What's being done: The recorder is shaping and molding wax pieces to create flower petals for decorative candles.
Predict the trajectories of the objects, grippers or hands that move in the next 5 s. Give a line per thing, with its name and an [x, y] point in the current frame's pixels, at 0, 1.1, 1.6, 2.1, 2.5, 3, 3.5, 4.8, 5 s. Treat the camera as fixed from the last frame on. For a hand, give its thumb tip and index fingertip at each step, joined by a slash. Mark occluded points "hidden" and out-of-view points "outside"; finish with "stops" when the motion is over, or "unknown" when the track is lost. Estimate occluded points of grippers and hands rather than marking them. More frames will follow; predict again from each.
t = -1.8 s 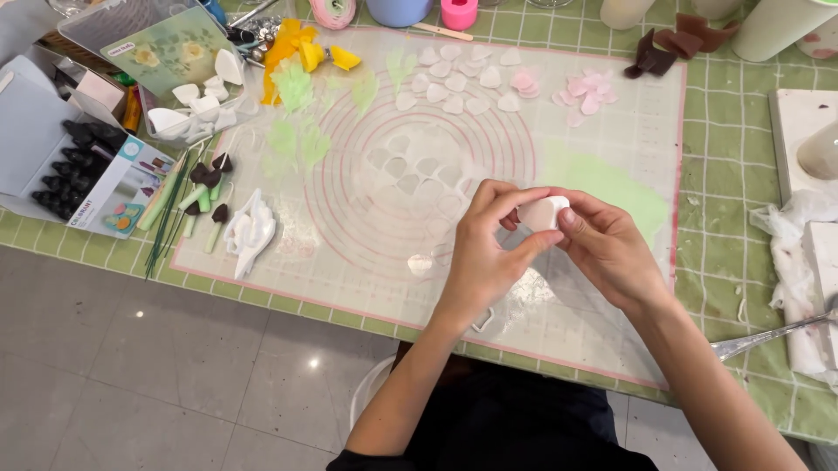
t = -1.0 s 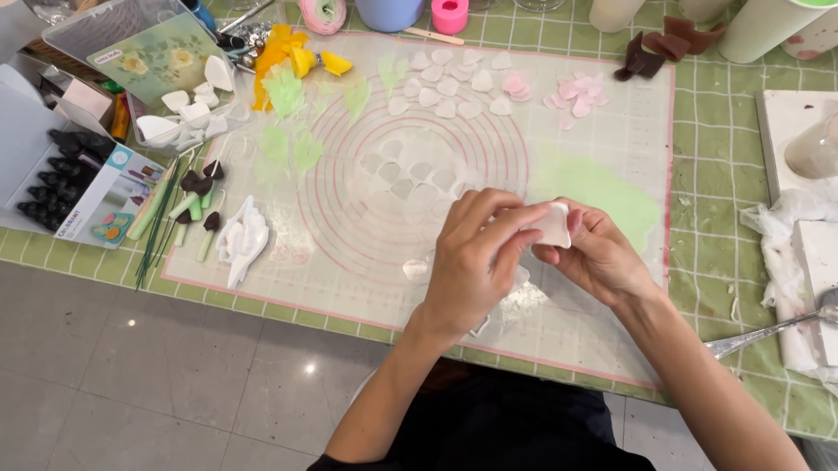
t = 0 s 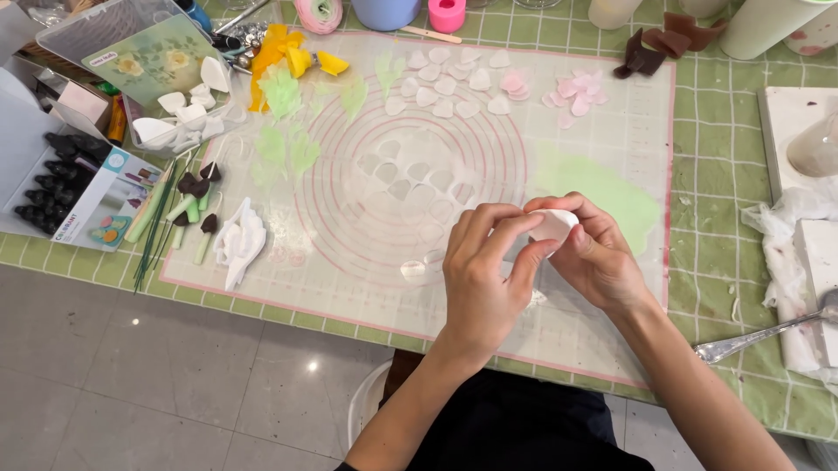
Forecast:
white concave petal mold half: [555, 224] [549, 246] [545, 252] [538, 232] [567, 223] [569, 232] hidden hidden hidden
white petal outline cutter: [478, 324] [478, 324] [478, 324] [478, 324] [478, 324] [474, 334] [400, 159] [404, 141] [405, 141]
thin white wax petal: [551, 226] [546, 246] [541, 250] [459, 89] [473, 91] [462, 92] stops
left hand: [558, 241]/[541, 218] [525, 241]/[535, 222] [535, 252]/[551, 243] [463, 92]/[470, 75] [469, 80]/[471, 66] [483, 360]/[483, 324] [419, 171]/[411, 141] [405, 156]/[405, 129] [406, 153]/[407, 135]
right hand: [580, 228]/[551, 208] [580, 226]/[540, 222] [566, 226]/[518, 224] [571, 206]/[531, 217] [587, 201]/[560, 203] [575, 206]/[566, 201] [487, 194]/[487, 191] [421, 157]/[418, 135] [419, 157]/[416, 132]

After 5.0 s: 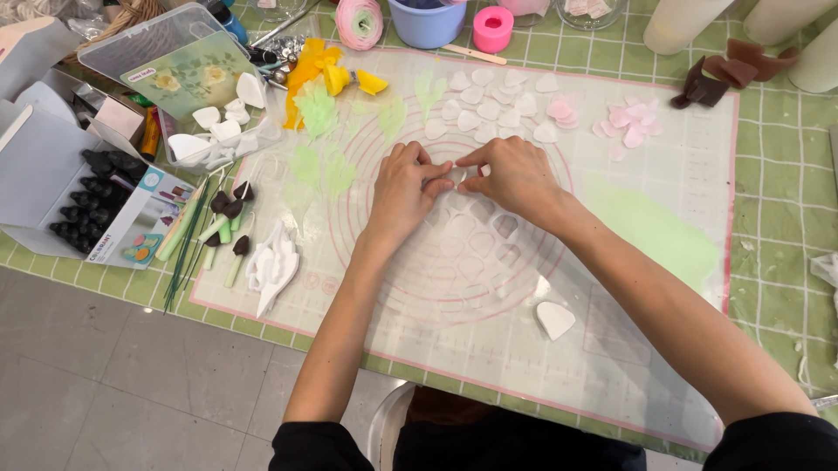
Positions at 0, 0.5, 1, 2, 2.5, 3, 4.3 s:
white petal outline cutter: [454, 177] [456, 181] [453, 179] [456, 176] [453, 180] [448, 183] [559, 306]
left hand: [451, 185]/[452, 167] [454, 189]/[453, 173] [450, 187]/[448, 170] [453, 195]/[450, 176] [452, 194]/[451, 172] [446, 188]/[449, 176] [566, 307]/[570, 292]
right hand: [464, 190]/[461, 164] [464, 196]/[465, 179] [460, 193]/[462, 173] [475, 181]/[473, 176] [469, 179]/[473, 180] [476, 181]/[471, 176] [577, 318]/[562, 286]

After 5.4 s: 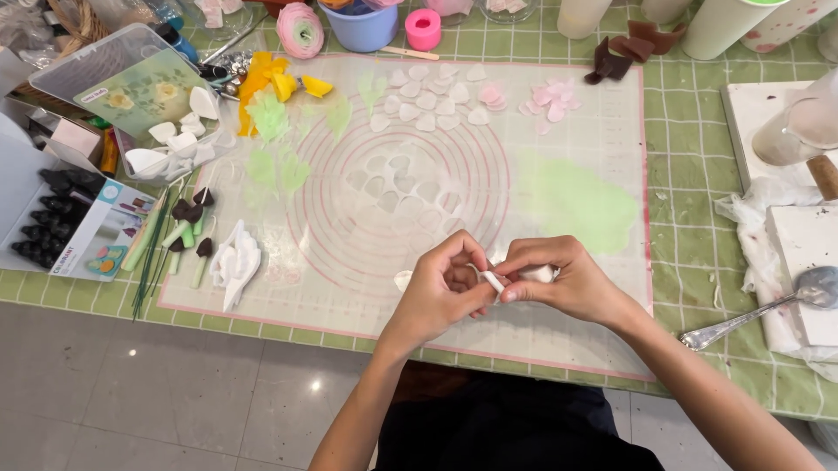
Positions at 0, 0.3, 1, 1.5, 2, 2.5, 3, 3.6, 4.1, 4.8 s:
white concave petal mold half: [537, 273] [537, 277] [531, 265] [537, 267] [498, 255] [503, 258] [505, 249] [547, 224] [534, 234] [528, 241]
white convex petal mold half: [491, 279] [491, 279] [491, 279] [491, 279] [491, 279] [491, 279] [491, 279] [498, 278] [525, 233] [521, 236]
white petal outline cutter: [492, 280] [489, 297] [456, 275] [470, 315] stops
thin white wax petal: [495, 279] [495, 290] [493, 248] [495, 249] [495, 253] [502, 254] [504, 247] [547, 224] hidden hidden
left hand: [496, 284]/[479, 273] [491, 290]/[475, 284] [452, 270]/[445, 265] [486, 276]/[482, 262] [493, 256]/[487, 256] [508, 250]/[494, 250] [503, 243]/[491, 233] [504, 284]/[500, 259] [535, 258]/[534, 198] [541, 245]/[524, 212]
right hand: [505, 299]/[494, 279] [508, 295]/[494, 286] [515, 245]/[502, 255] [519, 246]/[507, 255] [512, 234]/[474, 238] [518, 235]/[485, 245] [527, 235]/[491, 225] [574, 212]/[536, 208] [562, 209]/[537, 213] [530, 238]/[515, 223]

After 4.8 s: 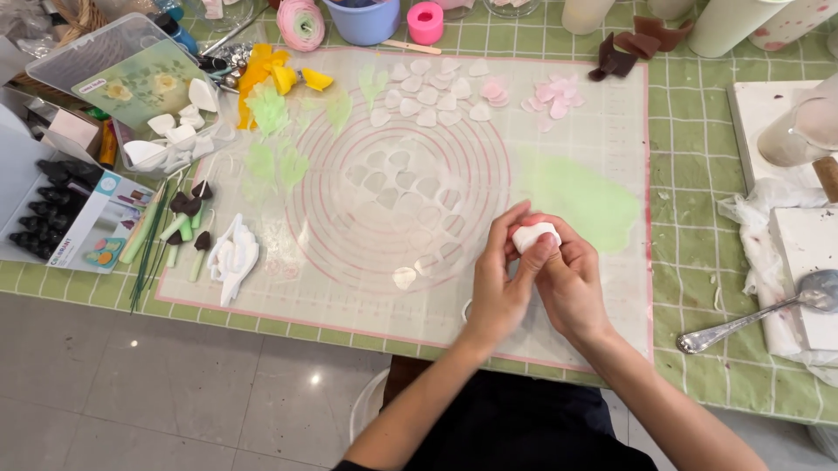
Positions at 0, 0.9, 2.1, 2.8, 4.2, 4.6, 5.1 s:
white concave petal mold half: [538, 241] [512, 233] [515, 219] [543, 222] [535, 248] [530, 253] [560, 229]
white convex petal mold half: [533, 235] [510, 229] [501, 286] stops
thin white wax petal: hidden hidden [512, 221] [543, 222] [534, 248] [528, 251] [477, 136]
left hand: [552, 246]/[534, 211] [500, 224]/[509, 215] [505, 221]/[503, 202] [509, 243]/[503, 226] [515, 260]/[545, 227] [532, 250]/[534, 239] [480, 126]/[472, 116]
right hand: [539, 238]/[524, 223] [513, 228]/[500, 220] [534, 213]/[504, 195] [583, 208]/[537, 206] [556, 213]/[518, 228] [547, 219]/[524, 246] [582, 196]/[540, 217]

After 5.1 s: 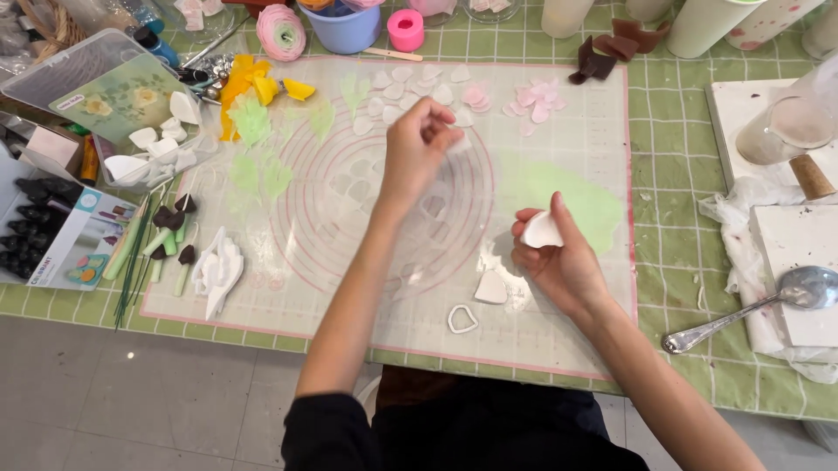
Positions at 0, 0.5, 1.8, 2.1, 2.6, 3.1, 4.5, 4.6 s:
white petal outline cutter: [461, 319] [461, 319] [389, 165] stops
thin white wax petal: [457, 140] [438, 133] stops
left hand: [459, 131]/[450, 121] [469, 284]/[470, 272] [399, 184]/[403, 136] [396, 190]/[392, 124] [392, 179]/[393, 160] stops
right hand: [561, 197]/[521, 220] [558, 202]/[546, 203] [407, 182]/[402, 155] [406, 183]/[409, 164] [404, 182]/[411, 178] [405, 183]/[407, 172] [412, 174]/[405, 155] [411, 177]/[401, 149]

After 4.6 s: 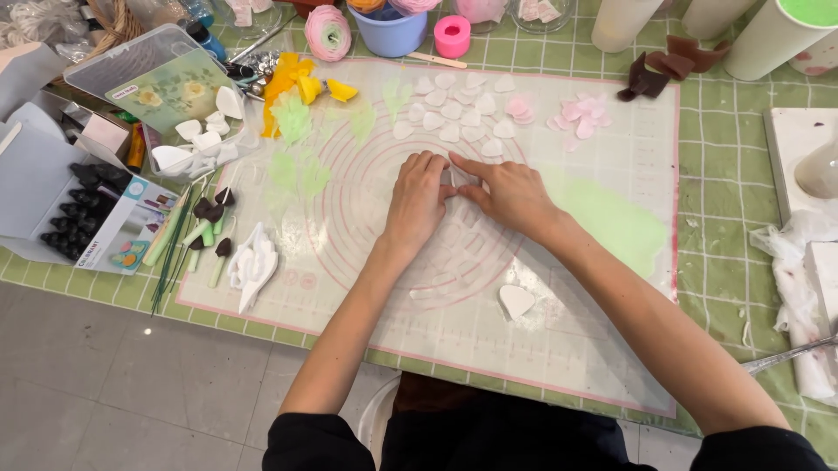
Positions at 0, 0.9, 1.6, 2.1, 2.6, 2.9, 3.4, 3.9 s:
white concave petal mold half: hidden hidden hidden hidden hidden [591, 253] [612, 279] [601, 271]
white petal outline cutter: [449, 177] [446, 180] [432, 175] [410, 150] [465, 190] [531, 245] [554, 282] [539, 267]
thin white wax petal: hidden [446, 182] [432, 176] [410, 151] [465, 189] [530, 243] [554, 281] [540, 266]
left hand: [450, 191]/[446, 171] [444, 189]/[445, 178] [435, 185]/[436, 172] [412, 147]/[408, 142] [463, 184]/[469, 172] [533, 238]/[531, 226] [557, 276]/[558, 266] [543, 265]/[540, 254]
right hand: [464, 190]/[455, 160] [465, 188]/[457, 162] [459, 190]/[456, 166] [463, 188]/[460, 165] [493, 199]/[484, 165] [545, 251]/[536, 223] [567, 290]/[559, 269] [560, 268]/[549, 264]

